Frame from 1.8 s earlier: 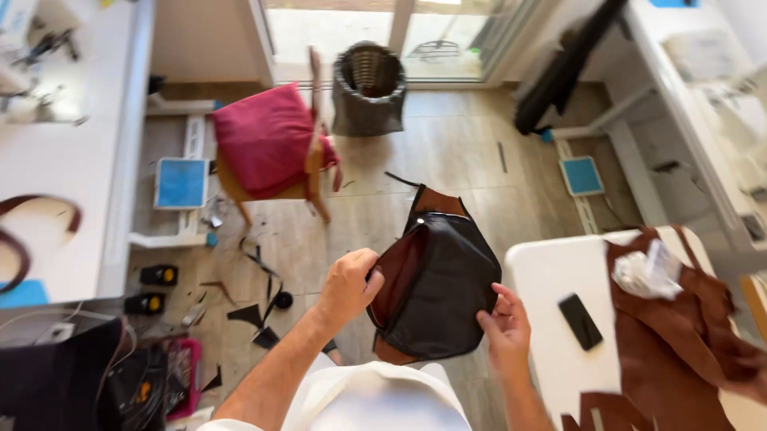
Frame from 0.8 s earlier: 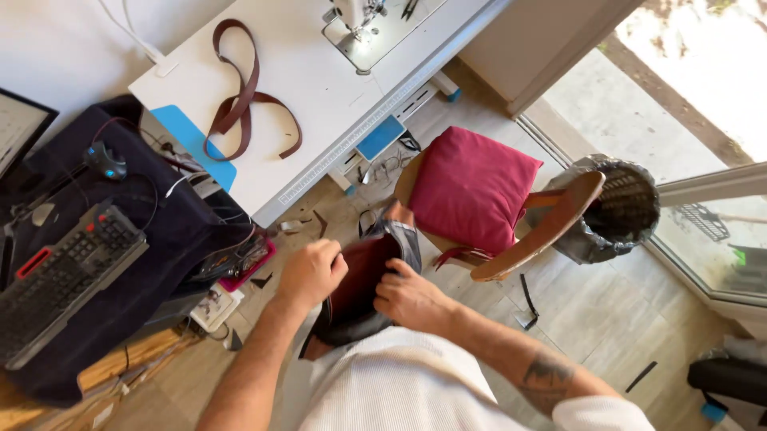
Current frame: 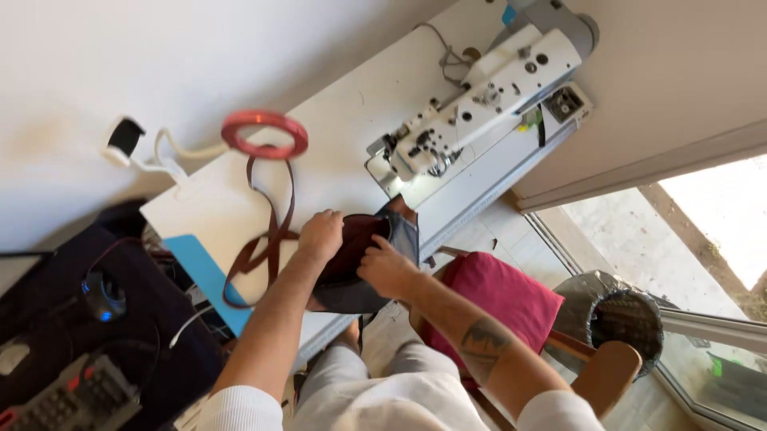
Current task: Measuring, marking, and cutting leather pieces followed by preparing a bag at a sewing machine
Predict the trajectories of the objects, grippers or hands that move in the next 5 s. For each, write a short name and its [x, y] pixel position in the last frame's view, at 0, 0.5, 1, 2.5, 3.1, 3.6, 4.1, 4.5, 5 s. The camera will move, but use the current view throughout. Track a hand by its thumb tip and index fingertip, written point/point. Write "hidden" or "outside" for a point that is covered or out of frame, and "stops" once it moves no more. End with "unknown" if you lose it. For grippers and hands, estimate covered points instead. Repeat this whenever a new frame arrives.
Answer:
black and brown leather bag: [363, 261] [353, 237] [358, 251] [476, 293] [443, 298] [436, 281] [436, 286] stops
left hand: [341, 223]/[337, 226] [354, 226]/[359, 228] [359, 237]/[364, 233] unknown
right hand: [368, 275]/[367, 276] [346, 248]/[342, 247] [411, 225]/[406, 219] [513, 261]/[517, 260] [494, 273]/[498, 268] [477, 265]/[470, 271] [477, 273]/[469, 278] [474, 271]/[481, 277] [474, 277]/[471, 279]

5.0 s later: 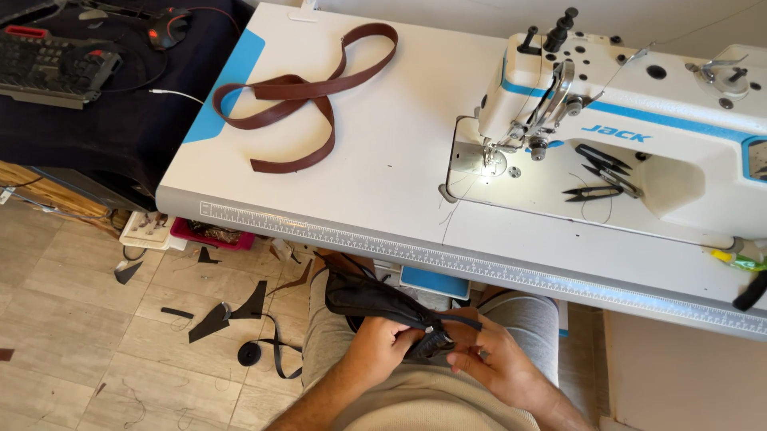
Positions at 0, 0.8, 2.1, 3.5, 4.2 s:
black and brown leather bag: [386, 309] [398, 310] [397, 314] [372, 196] [368, 192]
short brown leather tab with metal ring: hidden hidden hidden [479, 216] [515, 243]
left hand: [420, 330]/[422, 334] [434, 336]/[439, 334] [430, 329]/[437, 328] [428, 209]/[429, 189] [520, 258]/[520, 243]
right hand: [449, 354]/[442, 353] [458, 353]/[449, 326] [455, 354]/[449, 339] [479, 241]/[481, 216] [532, 256]/[528, 248]

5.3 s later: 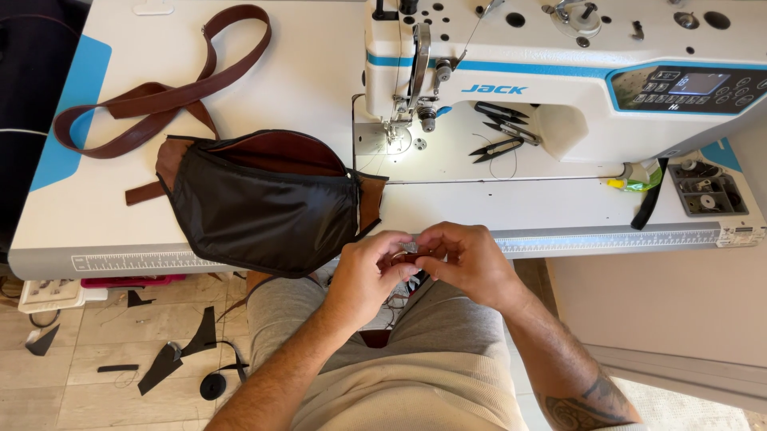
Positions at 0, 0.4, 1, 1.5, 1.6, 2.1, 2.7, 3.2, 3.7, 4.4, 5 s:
black and brown leather bag: [266, 206] [266, 206] [259, 205] [259, 205] [258, 205] [258, 205] [273, 213] [273, 235] [270, 237] [269, 234] [275, 228]
short brown leather tab with metal ring: [407, 256] [400, 249] [391, 196] [390, 200] [389, 200] [389, 200] [391, 201] [398, 197] [402, 197] [404, 199] [397, 199]
left hand: [414, 267]/[413, 239] [403, 259]/[395, 229] [364, 220]/[367, 211] [364, 229]/[376, 210] [364, 230]/[376, 212] [374, 223]/[375, 204] [307, 169]/[321, 176] [325, 217]/[340, 206] [324, 226]/[347, 226] [321, 217]/[342, 233] [324, 217]/[336, 228]
right hand: [424, 264]/[420, 251] [411, 248]/[406, 241] [394, 198]/[395, 194] [399, 203]/[401, 191] [402, 205]/[402, 194] [396, 202]/[397, 195] [402, 211]/[397, 204] [405, 203]/[397, 201] [410, 204]/[397, 201] [410, 203]/[398, 202] [397, 206]/[393, 206]

